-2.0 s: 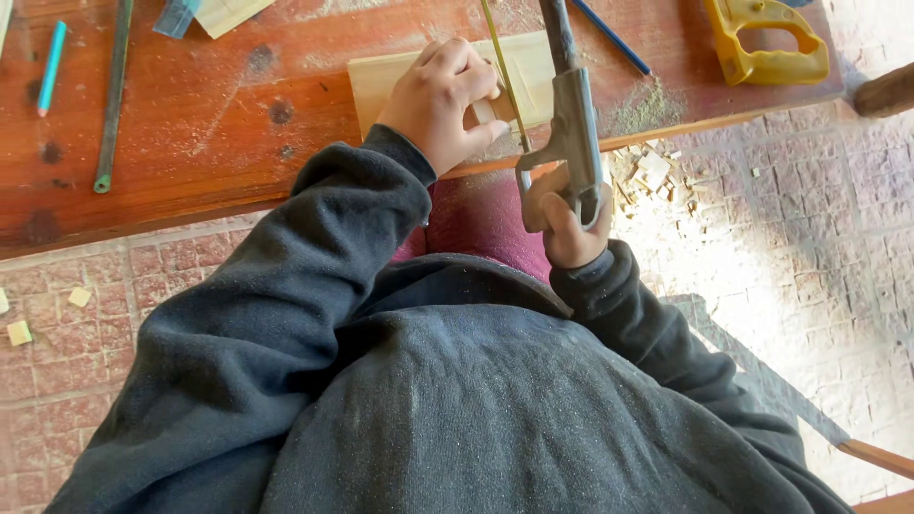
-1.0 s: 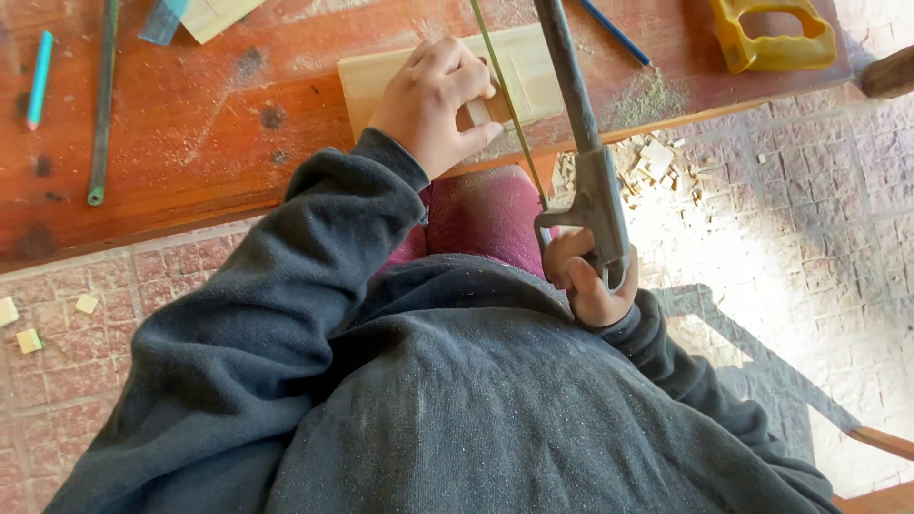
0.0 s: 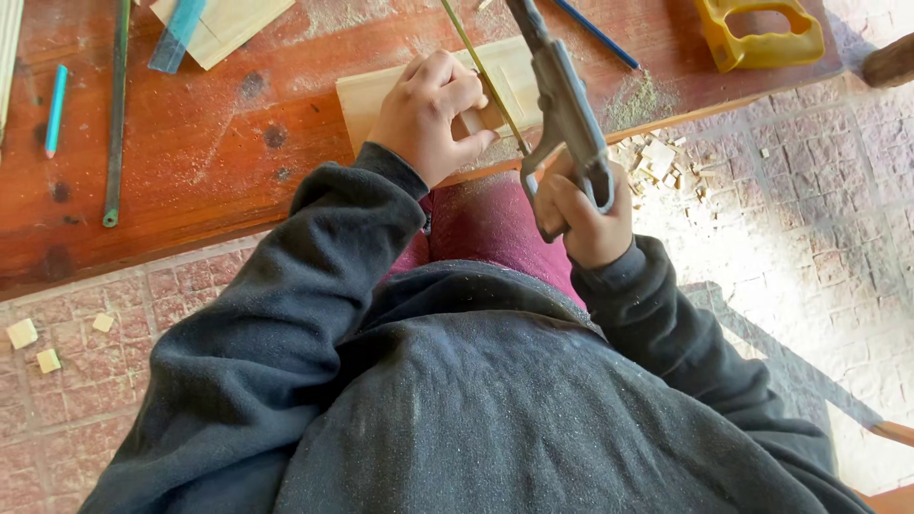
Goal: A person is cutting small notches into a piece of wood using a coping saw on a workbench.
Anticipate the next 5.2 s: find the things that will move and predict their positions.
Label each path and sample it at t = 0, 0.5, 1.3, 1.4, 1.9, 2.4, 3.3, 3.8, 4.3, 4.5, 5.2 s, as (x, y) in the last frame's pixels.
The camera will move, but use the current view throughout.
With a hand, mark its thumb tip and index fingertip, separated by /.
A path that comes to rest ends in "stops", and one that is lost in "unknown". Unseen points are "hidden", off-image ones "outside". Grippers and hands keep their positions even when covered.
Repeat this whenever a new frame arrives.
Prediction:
grey metal hacksaw: (551, 64) (576, 95) (557, 89) (550, 68) (551, 70) (556, 85) (618, 61) (584, 76) (566, 98) (549, 104) (549, 100)
small notched wood block: (480, 116) (482, 113) (477, 113) (476, 109) (471, 101) (474, 101) (458, 73) (470, 88) (467, 117) stops
left hand: (488, 134)/(474, 108) (489, 132)/(474, 104) (481, 134)/(476, 104) (482, 136)/(477, 104) (487, 135)/(461, 71) (492, 137)/(465, 68) (469, 97)/(469, 61) (466, 102)/(463, 82) (480, 144)/(470, 103) (479, 154)/(467, 99) (482, 154)/(473, 99)
right hand: (552, 179)/(562, 206) (578, 214)/(590, 235) (558, 221)/(556, 247) (550, 206)/(546, 231) (548, 210)/(545, 231) (540, 214)/(537, 232) (571, 227)/(572, 232) (554, 238)/(556, 245) (548, 256)/(550, 259) (542, 256)/(541, 260) (540, 249)/(539, 256)

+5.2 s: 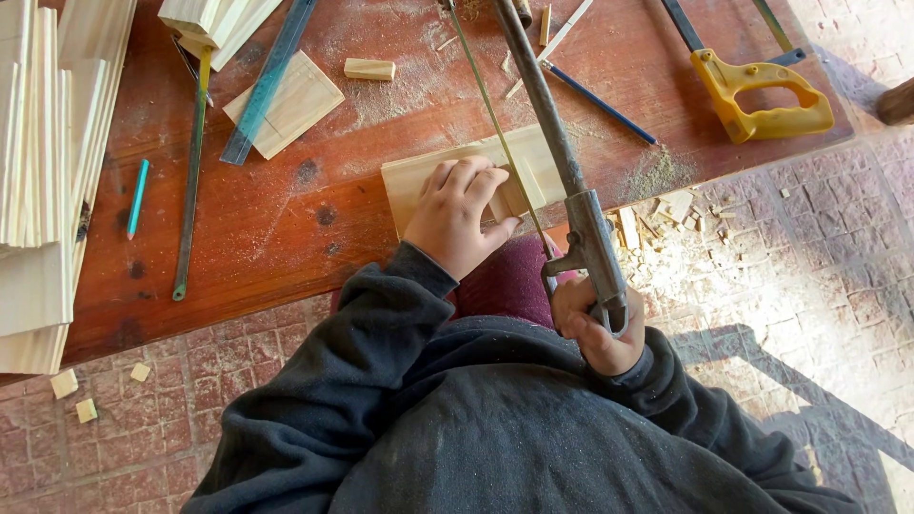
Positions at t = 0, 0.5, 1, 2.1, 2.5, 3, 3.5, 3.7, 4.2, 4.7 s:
grey metal hacksaw: (576, 186) (570, 192) (555, 162) (564, 179) (599, 237) (601, 247) (607, 246) (575, 180) (561, 173) (570, 166)
left hand: (511, 225)/(503, 180) (512, 216)/(506, 179) (515, 211)/(504, 178) (517, 207)/(501, 182) (518, 208)/(503, 184) (520, 204)/(501, 182) (520, 206)/(503, 181) (518, 206)/(501, 181) (517, 206)/(499, 182) (522, 219)/(507, 180)
right hand: (573, 322)/(572, 327) (565, 323)/(567, 325) (553, 284)/(556, 297) (568, 281)/(570, 299) (598, 346)/(600, 354) (597, 339)/(582, 328) (608, 343)/(604, 351) (575, 279)/(563, 280) (560, 268)/(562, 287) (555, 287)/(553, 299)

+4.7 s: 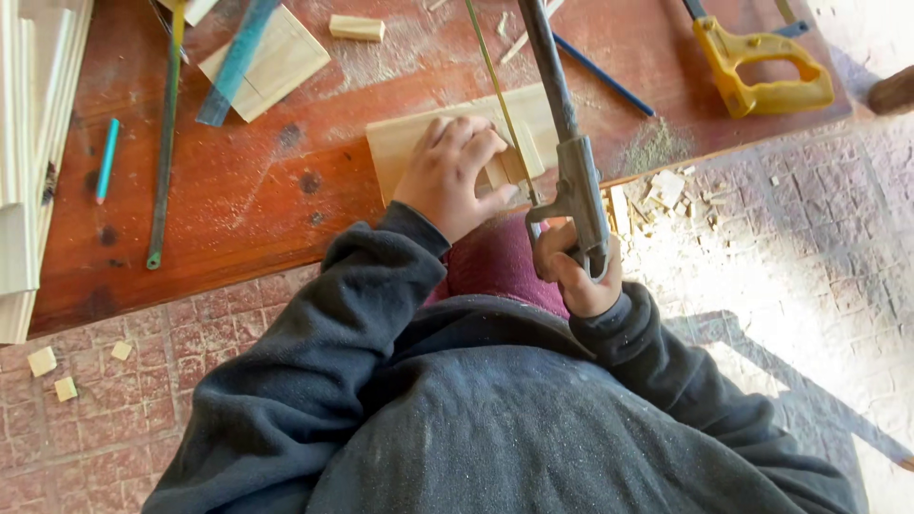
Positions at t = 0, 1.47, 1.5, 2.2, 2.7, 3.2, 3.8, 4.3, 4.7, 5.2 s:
grey metal hacksaw: (568, 134) (569, 155) (565, 155) (536, 159) (560, 184) (523, 103) (547, 140) (530, 115) (541, 126) (544, 142)
small notched wood block: (503, 167) (477, 157) (476, 156) (480, 166) (482, 163) (480, 163) (481, 163) (472, 146) (481, 148) (487, 147)
left hand: (516, 192)/(502, 150) (485, 189)/(468, 142) (484, 189)/(466, 138) (483, 193)/(481, 156) (487, 188)/(478, 152) (484, 188)/(480, 154) (488, 191)/(480, 154) (482, 177)/(470, 122) (488, 179)/(475, 122) (496, 176)/(475, 117)
right hand: (549, 260)/(547, 274) (568, 306)/(563, 307) (566, 306)/(562, 307) (541, 296)/(543, 298) (553, 301)/(552, 315) (534, 233)/(536, 260) (546, 272)/(546, 293) (538, 252)/(539, 276) (540, 259)/(545, 281) (541, 273)/(549, 291)

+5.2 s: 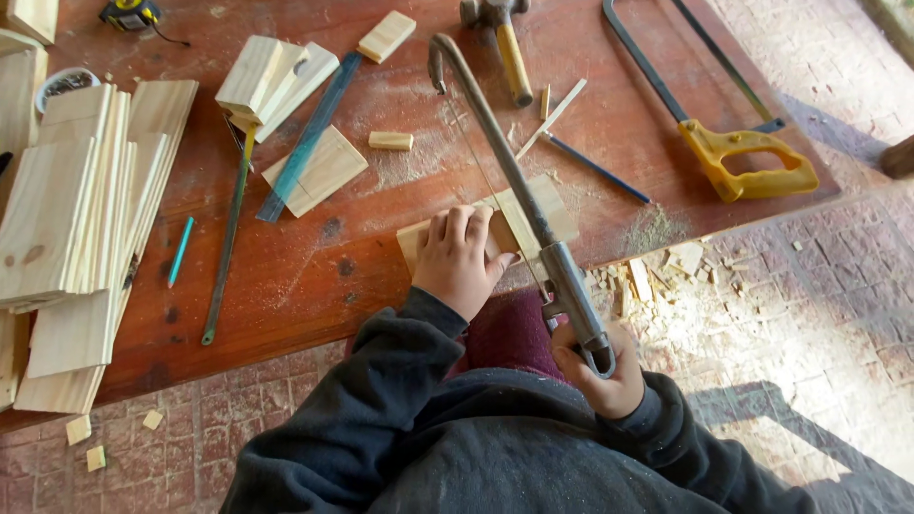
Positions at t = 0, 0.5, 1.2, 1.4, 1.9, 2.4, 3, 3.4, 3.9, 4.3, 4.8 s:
grey metal hacksaw: (546, 236) (552, 229) (543, 198) (542, 199) (531, 207) (534, 209) (534, 205) (572, 276) (571, 261) (531, 200) (550, 234)
left hand: (508, 260)/(488, 211) (508, 265)/(491, 210) (514, 263)/(502, 229) (510, 261)/(502, 231) (508, 265)/(499, 235) (506, 263)/(499, 235) (502, 263)/(496, 236) (504, 264)/(496, 240) stops
right hand: (549, 352)/(558, 369) (563, 344)/(567, 366) (550, 310)/(549, 329) (549, 311)/(549, 331) (536, 321)/(543, 346) (535, 322)/(540, 345) (537, 322)/(543, 346) (576, 395)/(581, 413) (583, 377)/(588, 395) (542, 309)/(546, 332) (564, 340)/(570, 359)

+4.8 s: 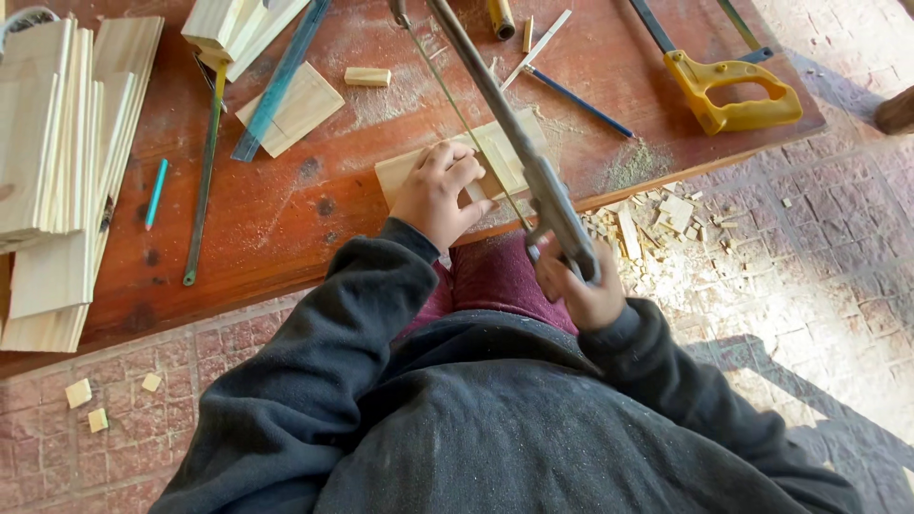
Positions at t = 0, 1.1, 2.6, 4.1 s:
grey metal hacksaw: (530, 157) (520, 141) (523, 137) (520, 157)
right hand: (545, 264)/(550, 285) (527, 256)/(529, 276) (533, 254)/(539, 276) (535, 272)/(538, 292)

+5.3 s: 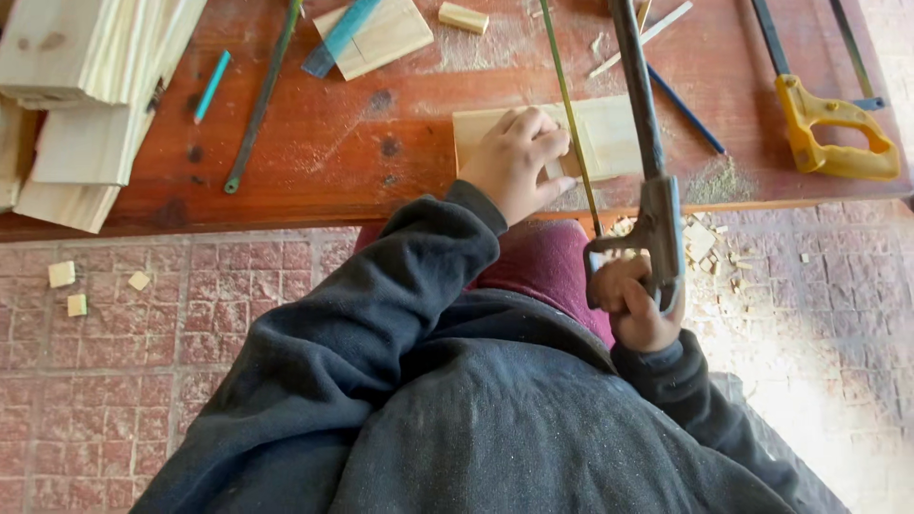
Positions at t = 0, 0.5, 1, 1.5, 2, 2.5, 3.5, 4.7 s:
grey metal hacksaw: (654, 168) (646, 149) (639, 154) (645, 221) (641, 197) (679, 148) (721, 151) (684, 175)
small notched wood block: (560, 158) (560, 160) (560, 164) (559, 158) (548, 145) (552, 142) (544, 112) (551, 143)
left hand: (567, 179)/(561, 153) (567, 179)/(556, 152) (561, 180)/(556, 154) (561, 179)/(557, 147) (561, 179)/(552, 110) (555, 179)/(547, 113) (532, 117)/(546, 87) (538, 155)/(539, 140)
right hand: (628, 285)/(616, 301) (617, 259)/(614, 284) (617, 260)/(616, 280) (624, 321)/(619, 326) (627, 317)/(623, 330) (687, 296)/(678, 311) (699, 311)/(678, 316) (662, 335)/(650, 331)

